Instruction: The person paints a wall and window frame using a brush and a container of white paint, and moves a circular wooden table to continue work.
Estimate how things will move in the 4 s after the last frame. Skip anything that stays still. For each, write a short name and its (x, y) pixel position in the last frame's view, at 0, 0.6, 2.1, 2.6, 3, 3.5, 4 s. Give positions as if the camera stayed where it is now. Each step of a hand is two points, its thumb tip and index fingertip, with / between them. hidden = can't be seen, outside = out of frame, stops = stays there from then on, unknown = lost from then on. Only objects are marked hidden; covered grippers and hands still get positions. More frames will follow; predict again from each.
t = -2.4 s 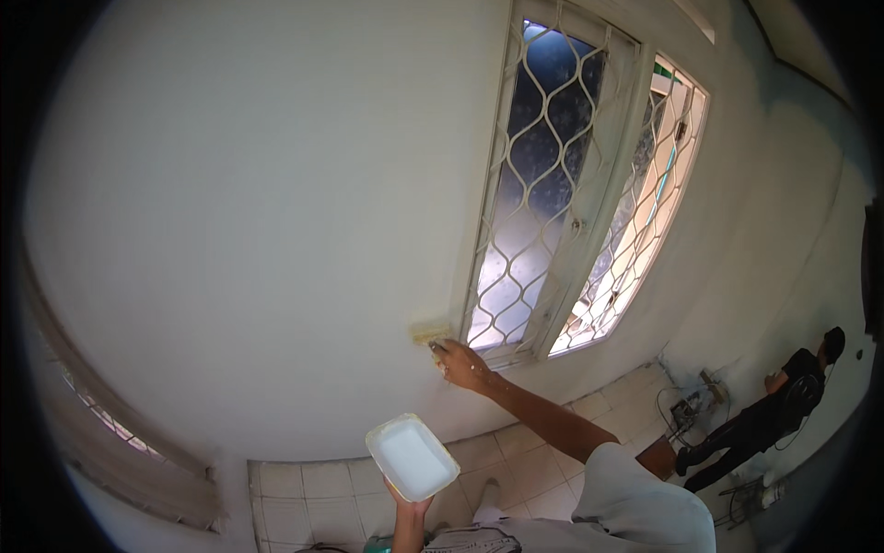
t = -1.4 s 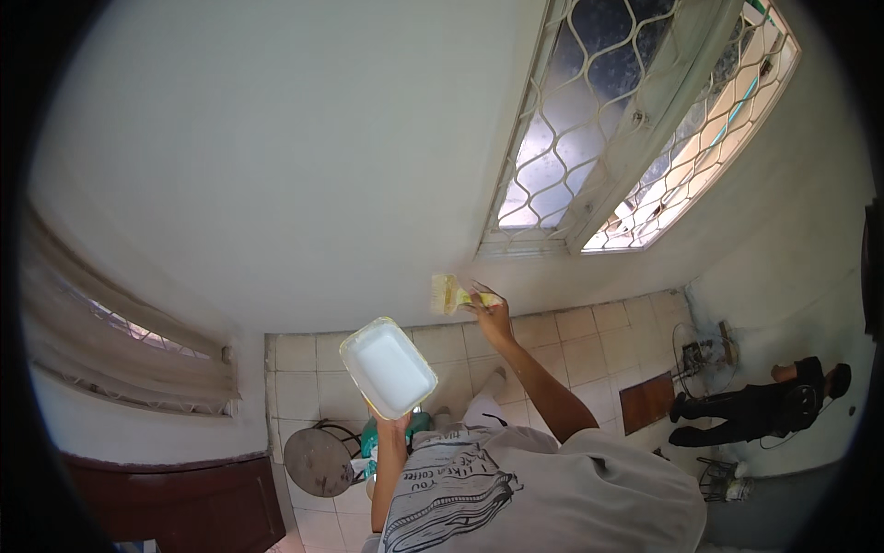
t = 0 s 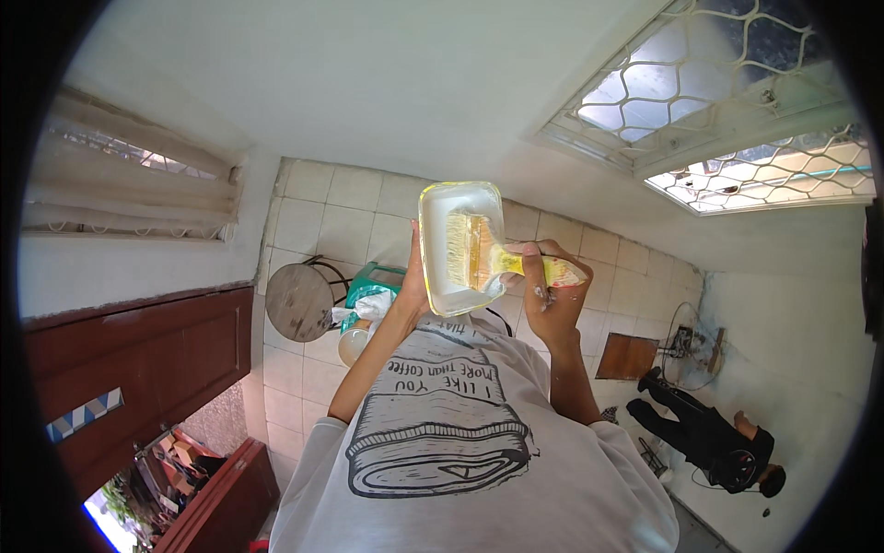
wide yellow paintbrush: (497, 257) (538, 256) (554, 160) (500, 139) (535, 68) (522, 98) (507, 143)
rectangular white paint container: (461, 247) (475, 238) (468, 254) (406, 193) (390, 165) (392, 155) (406, 156)
left hand: (410, 220)/(463, 217) (430, 212)/(480, 211) (443, 252)/(461, 231) (384, 202)/(405, 188) (372, 174)/(394, 164) (370, 161)/(392, 151) (379, 163)/(400, 154)
right hand: (525, 248)/(513, 251) (598, 254)/(570, 254) (557, 189)/(544, 178) (495, 145)/(485, 148) (527, 83)/(511, 91) (517, 106)/(502, 116) (504, 138)/(493, 147)

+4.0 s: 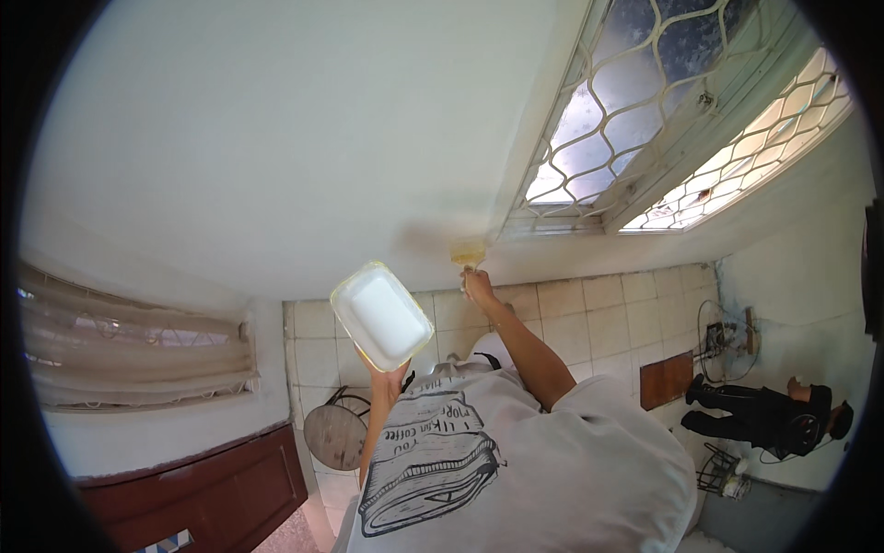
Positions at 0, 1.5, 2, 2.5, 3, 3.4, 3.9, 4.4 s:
wide yellow paintbrush: (470, 261) (483, 277) (492, 243) (505, 201) (473, 288) (590, 346) (658, 395) (683, 411)
rectangular white paint container: (381, 317) hidden (398, 331) (400, 337) (419, 377) (479, 374) (535, 412) (561, 425)
right hand: (465, 258)/(458, 270) (479, 281)/(482, 290) (489, 268)/(497, 258) (489, 237)/(498, 231) (477, 308)/(480, 307) (597, 366)/(589, 345) (653, 423)/(679, 384) (675, 447)/(667, 436)

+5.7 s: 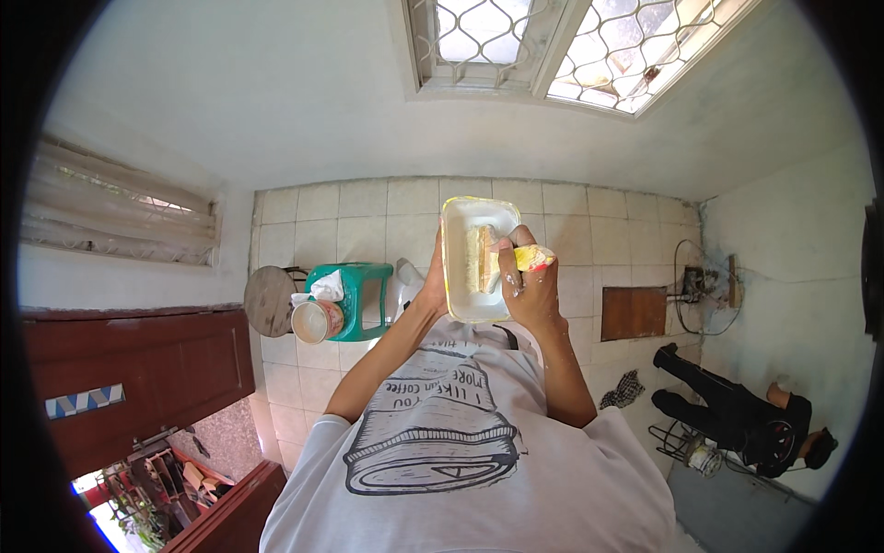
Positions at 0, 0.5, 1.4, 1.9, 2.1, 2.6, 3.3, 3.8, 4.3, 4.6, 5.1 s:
wide yellow paintbrush: (500, 259) (499, 256) (515, 254) (511, 249) (513, 249) (494, 244) (471, 240) (504, 231) (489, 253) (502, 245) (489, 239)
rectangular white paint container: (481, 260) (472, 259) (467, 264) (453, 254) (447, 246) (449, 246) (460, 238) (455, 243) (454, 249) (455, 251) (445, 244)
left hand: (442, 222)/(491, 223) (433, 225)/(482, 222) (437, 235)/(479, 232) (427, 240)/(463, 234) (413, 236)/(450, 230) (402, 216)/(453, 213) (415, 214)/(467, 209) (410, 219)/(465, 210) (408, 227)/(460, 220) (406, 230)/(453, 222) (395, 224)/(444, 217)
right hand: (504, 244)/(501, 255) (504, 240)/(501, 251) (534, 237)/(520, 252) (548, 246)/(536, 251) (555, 249)/(540, 250) (533, 224)/(511, 232) (500, 221)/(487, 225) (543, 223)/(525, 225) (535, 243)/(522, 252) (572, 225)/(539, 247) (561, 215)/(521, 241)

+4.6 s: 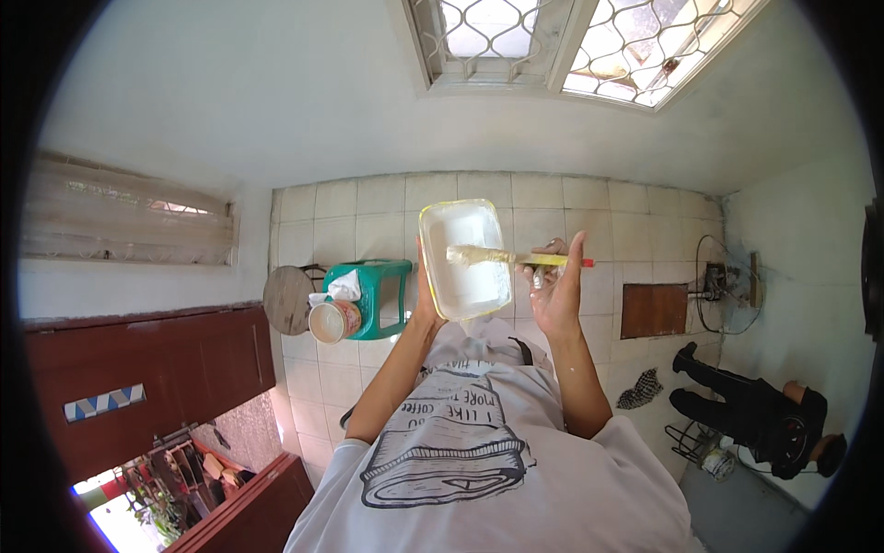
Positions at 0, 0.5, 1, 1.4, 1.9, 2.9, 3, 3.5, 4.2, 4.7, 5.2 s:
wide yellow paintbrush: (511, 257) (497, 251) (493, 236) (482, 249) (468, 258) (471, 296) (475, 293) (458, 283) (462, 282) (472, 276) (489, 278)
rectangular white paint container: (466, 260) (455, 253) (448, 246) (443, 241) (460, 263) (456, 271) (455, 271) (450, 269) (449, 269) (457, 261) (455, 262)
left hand: (415, 240)/(464, 229) (403, 234)/(453, 224) (396, 224)/(449, 211) (395, 222)/(452, 218) (407, 236)/(461, 234) (407, 261)/(457, 251) (404, 259)/(457, 249) (395, 253)/(449, 243) (396, 249)/(449, 242) (404, 244)/(457, 234) (410, 240)/(465, 233)
right hand: (584, 236)/(550, 259) (572, 226)/(531, 253) (573, 205)/(522, 225) (555, 213)/(516, 230) (525, 225)/(503, 242) (525, 275)/(504, 283) (532, 272)/(511, 278) (514, 260)/(487, 274) (513, 256)/(490, 272) (523, 248)/(499, 263) (538, 244)/(518, 260)

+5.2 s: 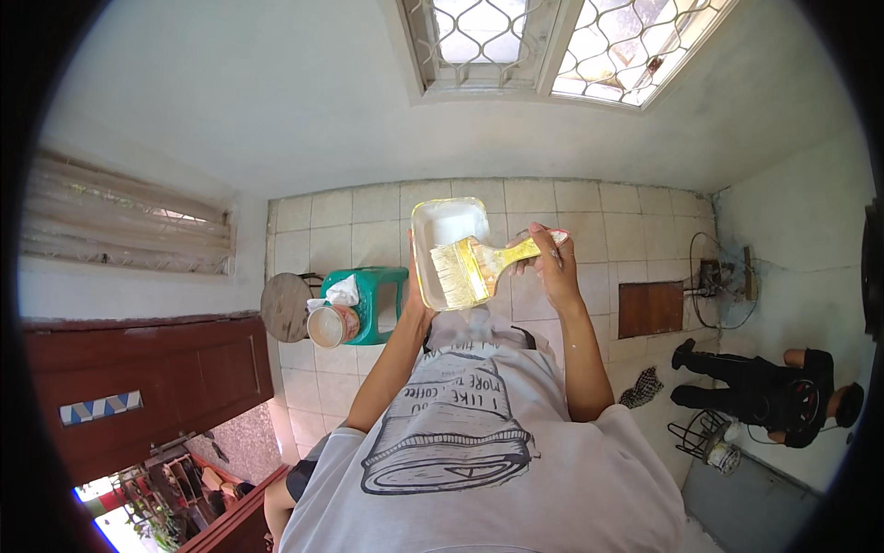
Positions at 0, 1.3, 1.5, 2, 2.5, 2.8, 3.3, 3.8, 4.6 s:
wide yellow paintbrush: (488, 264) (478, 243) (453, 217) (380, 129) (327, 104) (305, 35) (308, 69) (268, 10) outside
rectangular white paint container: (453, 254) (467, 249) (442, 223) (337, 171) (309, 164) (286, 164) (283, 147) (283, 142) (287, 178)
left hand: (409, 233)/(462, 226) (423, 223)/(471, 227) (402, 206)/(445, 203) (307, 173)/(335, 156) (288, 172)/(301, 156) (268, 174)/(279, 159) (266, 157)/(275, 143) (266, 149)/(277, 135) (271, 184)/(280, 169)
right hand: (533, 229)/(515, 246) (530, 222)/(511, 231) (509, 197)/(491, 205) (425, 128)/(411, 130) (328, 117)/(329, 120) (293, 48)/(297, 57) (295, 81)/(297, 91) (260, 28)/(260, 42) outside/(281, 7)

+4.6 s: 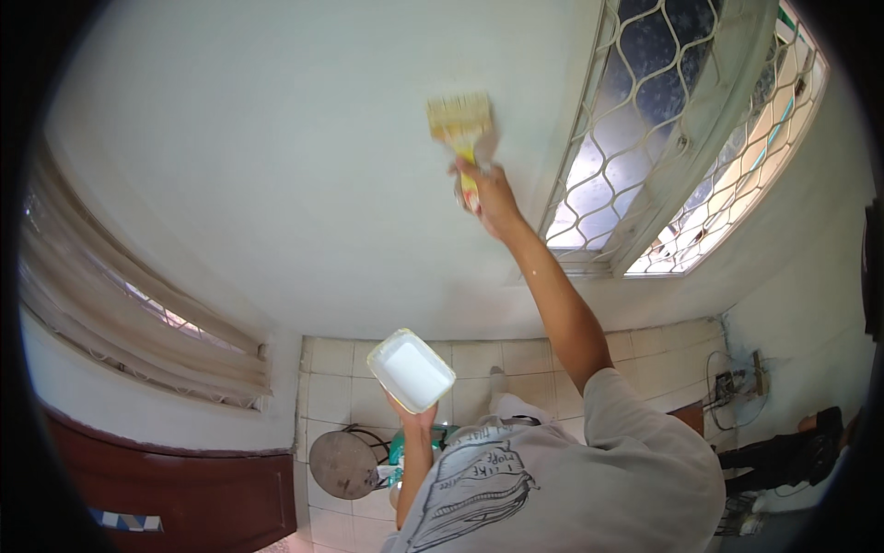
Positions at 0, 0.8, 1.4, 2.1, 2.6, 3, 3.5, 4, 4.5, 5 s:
wide yellow paintbrush: (463, 140) (472, 137) (546, 246) (537, 264) (572, 153) (536, 262) (539, 210) (550, 181) (522, 277) (559, 182)
rectangular white paint container: (410, 371) (418, 395) (456, 380) (460, 370) (456, 370) (453, 363) (456, 346) (455, 350) (442, 365) (445, 360)
left hand: (389, 374)/(401, 358) (399, 402)/(409, 388) (432, 379)/(450, 367) (433, 368)/(451, 355) (431, 365)/(449, 352) (425, 360)/(445, 348) (432, 344)/(451, 332) (432, 346)/(449, 335) (426, 369)/(436, 358) (418, 358)/(439, 345)
right hand: (460, 163)/(456, 178) (463, 158)/(464, 177) (550, 271)/(556, 255) (539, 282)/(547, 268) (565, 198)/(580, 173) (537, 282)/(545, 269) (539, 251)/(548, 226) (551, 222)/(561, 193) (524, 297)/(529, 274) (553, 223)/(567, 190)

